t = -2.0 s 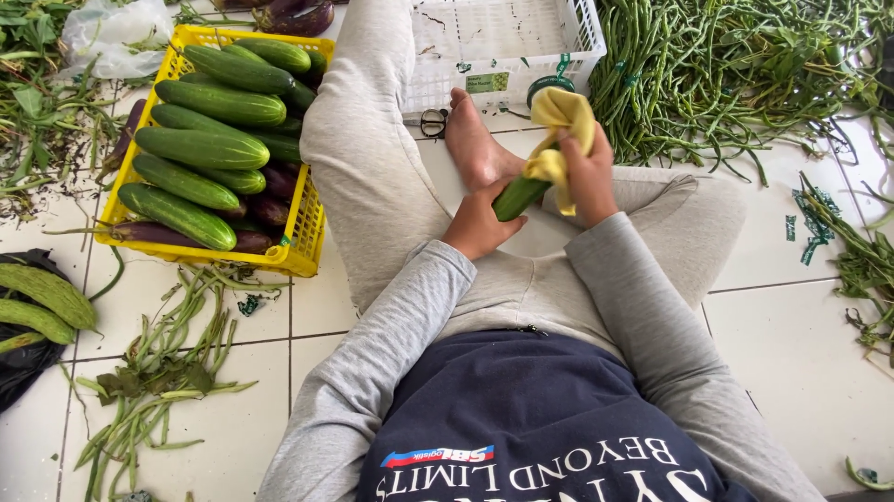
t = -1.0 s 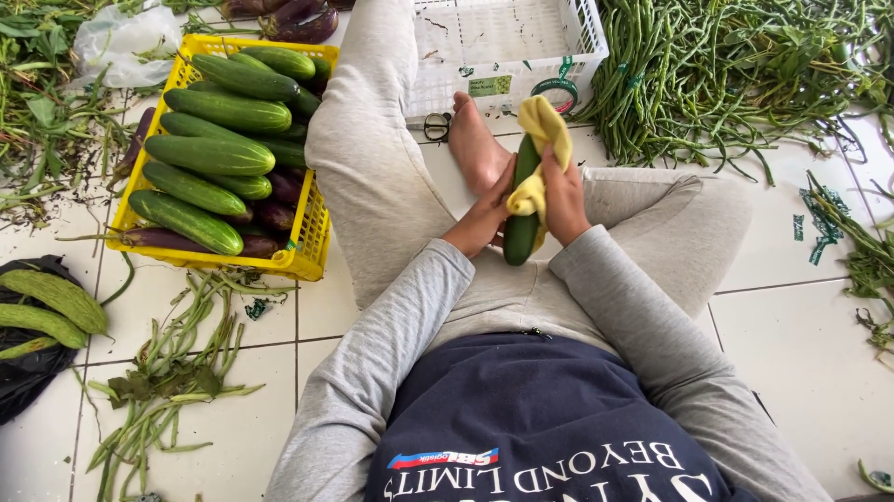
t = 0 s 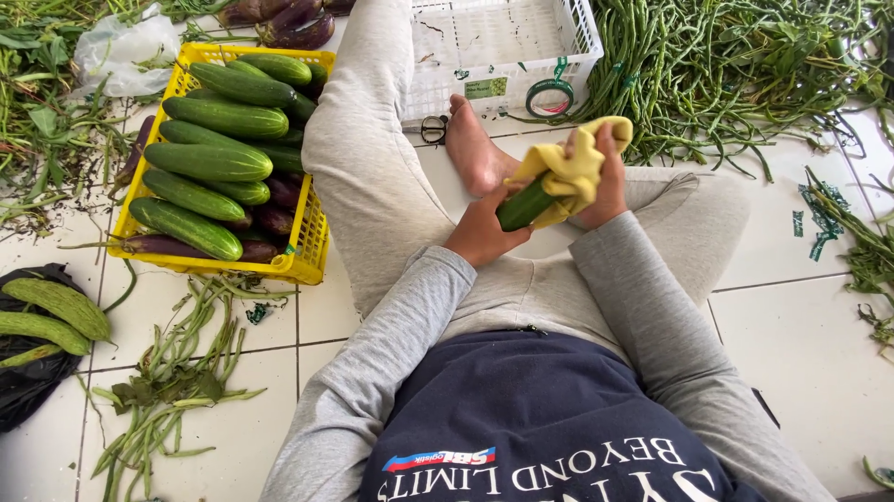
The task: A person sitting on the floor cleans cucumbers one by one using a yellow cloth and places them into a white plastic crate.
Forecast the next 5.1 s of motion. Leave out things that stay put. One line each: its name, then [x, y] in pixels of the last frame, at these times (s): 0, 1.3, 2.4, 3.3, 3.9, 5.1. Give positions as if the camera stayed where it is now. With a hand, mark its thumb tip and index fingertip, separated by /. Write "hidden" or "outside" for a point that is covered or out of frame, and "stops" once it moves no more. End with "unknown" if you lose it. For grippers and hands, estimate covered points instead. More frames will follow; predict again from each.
green cucumber: [539, 195] [532, 198] hidden [502, 184] [516, 187] [525, 173]
yellow cloth: [570, 170] [552, 169] [501, 175] [522, 148] [544, 135] [563, 154]
left hand: [534, 230]/[525, 185] [526, 229]/[523, 217] [525, 223]/[516, 209] [498, 181]/[507, 198] [522, 201]/[516, 212] [501, 173]/[489, 150]
right hand: [612, 119]/[571, 148] [559, 126]/[562, 136] [486, 198]/[471, 172] [520, 157]/[542, 119] [540, 152]/[572, 110] [596, 138]/[590, 142]

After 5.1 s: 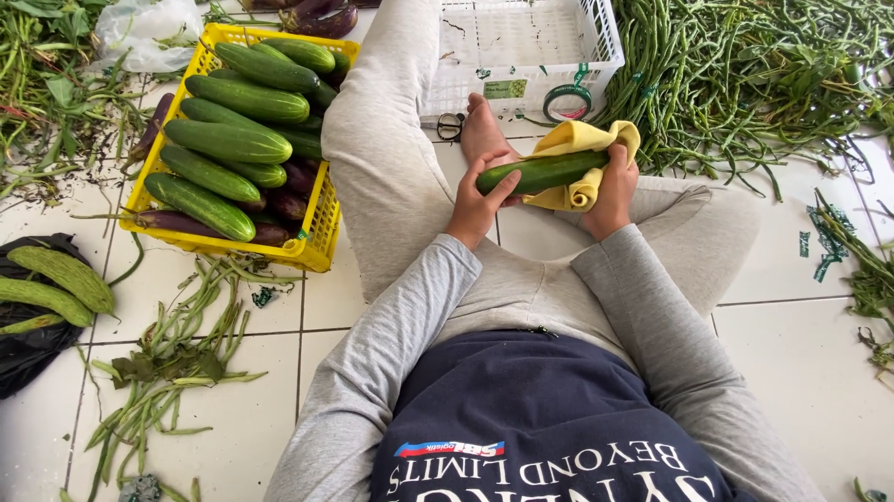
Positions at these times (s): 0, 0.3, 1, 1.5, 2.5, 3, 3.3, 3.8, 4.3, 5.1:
green cucumber: [542, 173] [538, 193] [545, 189] [557, 181] [520, 168] [491, 148] [518, 173] [536, 219] [527, 203] [554, 203]
yellow cloth: [580, 156] [587, 179] [593, 171] [599, 157] [560, 179] [518, 200] [535, 197] [568, 205] [563, 187] [577, 192]
left hand: [520, 170]/[509, 147] [518, 166]/[518, 206] [542, 204]/[535, 200] [540, 207]/[530, 208] [513, 173]/[486, 162] [499, 169]/[476, 152] [523, 176]/[511, 143] [549, 244]/[536, 239] [541, 224]/[526, 220] [547, 233]/[539, 205]
right hand: [614, 142]/[608, 146] [624, 158]/[611, 166] [638, 137]/[627, 140] [680, 131]/[645, 163] [585, 149]/[572, 141] [509, 194]/[516, 154] [542, 170]/[545, 141] [591, 164]/[593, 191] [516, 149]/[536, 147] [589, 142]/[593, 166]

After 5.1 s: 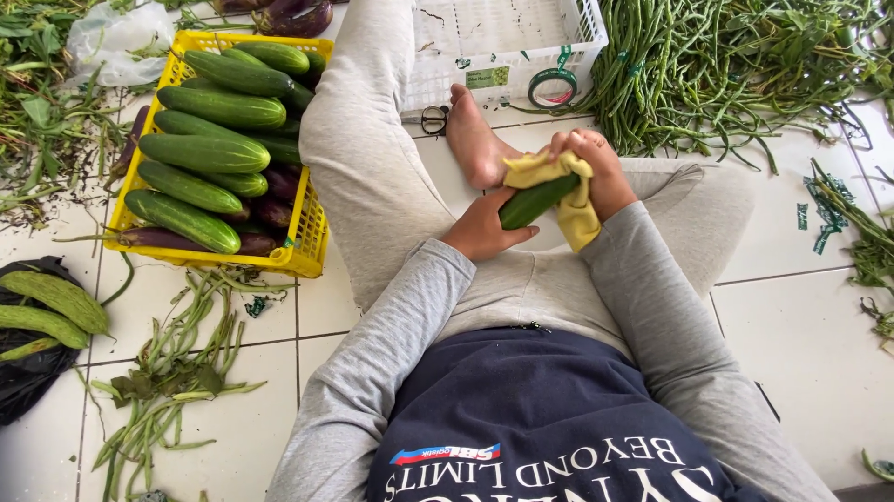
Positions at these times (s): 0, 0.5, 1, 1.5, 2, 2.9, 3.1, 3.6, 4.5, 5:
green cucumber: [539, 199] [508, 193] [523, 195] [501, 190] [526, 194] [528, 192] [503, 196] [517, 204] [498, 211] [433, 260]
yellow cloth: [562, 187] [537, 167] [550, 187] [519, 143] [554, 189] [549, 191] [528, 170] [534, 188] [536, 222] [498, 250]
left hand: [534, 230]/[525, 202] [529, 215]/[512, 189] [529, 227]/[515, 203] [516, 204]/[506, 183] [527, 224]/[516, 191] [525, 223]/[513, 189] [518, 218]/[504, 189] [523, 227]/[512, 195] [487, 181]/[476, 176] [308, 169]/[231, 128]
right hand: [570, 136]/[576, 160] [507, 155]/[515, 144] [524, 144]/[546, 158] [495, 160]/[496, 145] [534, 139]/[546, 156] [563, 126]/[558, 153] [510, 162]/[512, 149] [544, 146]/[540, 165] [515, 169]/[515, 176] [484, 263]/[465, 222]

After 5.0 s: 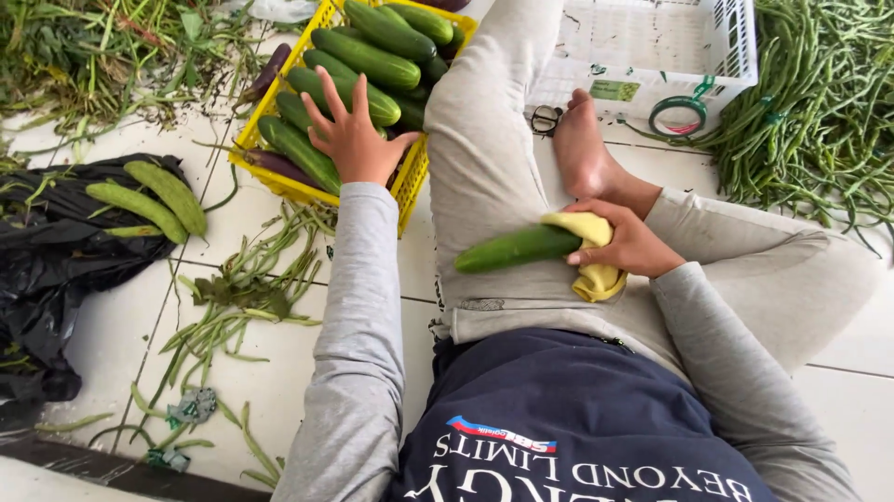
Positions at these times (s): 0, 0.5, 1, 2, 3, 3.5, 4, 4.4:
green cucumber: [524, 248] [529, 286] [554, 306] [555, 303] [557, 304] stops
yellow cloth: [592, 254] [588, 260] [614, 285] [613, 284] [615, 282] [625, 284] stops
green cucumber: [344, 95] [466, 112] outside [769, 184] hidden hidden hidden hidden
left hand: [419, 133]/[364, 77] [521, 158]/[492, 111] [623, 290]/[643, 266] [619, 280]/[633, 260] [620, 278]/[632, 258] [626, 281]/[638, 261] [627, 281]/[637, 258] [620, 277]/[631, 256]
right hand: [573, 264]/[562, 219] [597, 199]/[555, 197] [829, 112]/[855, 110] [784, 176]/[744, 197] unknown

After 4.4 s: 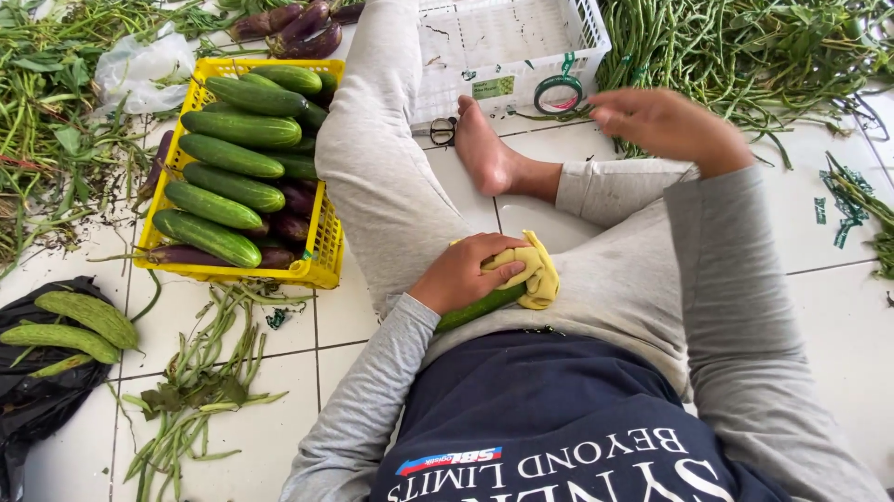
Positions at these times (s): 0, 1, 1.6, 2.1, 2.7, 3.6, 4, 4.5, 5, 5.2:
green cucumber: [482, 304] [484, 211] [507, 195] [505, 198] [505, 207] [457, 188] [443, 171] [444, 161] [497, 215] [478, 189]
yellow cloth: [529, 271] [535, 156] [517, 151] [523, 141] [515, 140] [514, 191] [496, 188] [452, 193] [462, 161] [446, 189]
left hand: [518, 268]/[526, 246] [471, 233]/[467, 234] [507, 195]/[503, 198] [526, 223]/[506, 198] [526, 231]/[512, 210] [474, 189]/[448, 156] [458, 175]/[450, 156] [484, 193]/[465, 155] [487, 197]/[487, 172] [491, 200]/[498, 181]
right hand: [600, 118]/[588, 100] [554, 179]/[559, 150] [548, 135]/[523, 136] [524, 150]/[532, 137] [523, 156]/[538, 135] [519, 162]/[516, 177] [494, 189]/[484, 200] [458, 207]/[459, 169] [467, 189]/[458, 155] [461, 209]/[450, 154]

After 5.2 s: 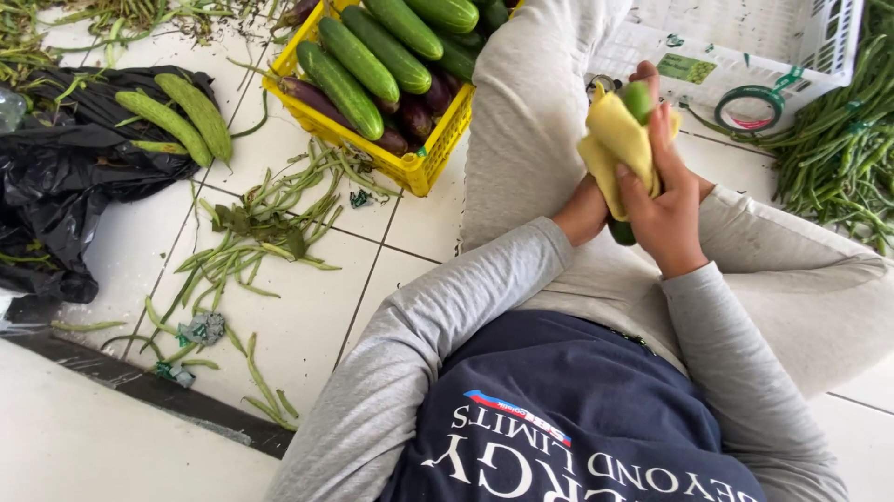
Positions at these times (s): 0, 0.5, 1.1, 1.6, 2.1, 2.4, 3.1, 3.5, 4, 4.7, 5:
green cucumber: [630, 162] [628, 183] [847, 76] [783, 76] [727, 74] [694, 80] [660, 52] [677, 79] [663, 67] outside outside
yellow cloth: [620, 146] [646, 133] outside [881, 7] outside [756, 6] [701, 68] outside [716, 11] [687, 74] [678, 78]
left hand: [644, 178]/[653, 162] [678, 196]/[688, 178] [860, 123]/[818, 54] [762, 99]/[760, 73] [721, 93]/[710, 95] [698, 98]/[698, 89] [647, 27]/[658, 29] [670, 42]/[676, 30] [672, 47]/[680, 16] outside outside
right hand: [628, 173]/[655, 109] [648, 161]/[641, 147] outside outside outside/[815, 1] [757, 17]/[796, 0] [722, 66]/[721, 70] outside [703, 12]/[716, 3] [687, 76]/[699, 68] [675, 75]/[684, 68]

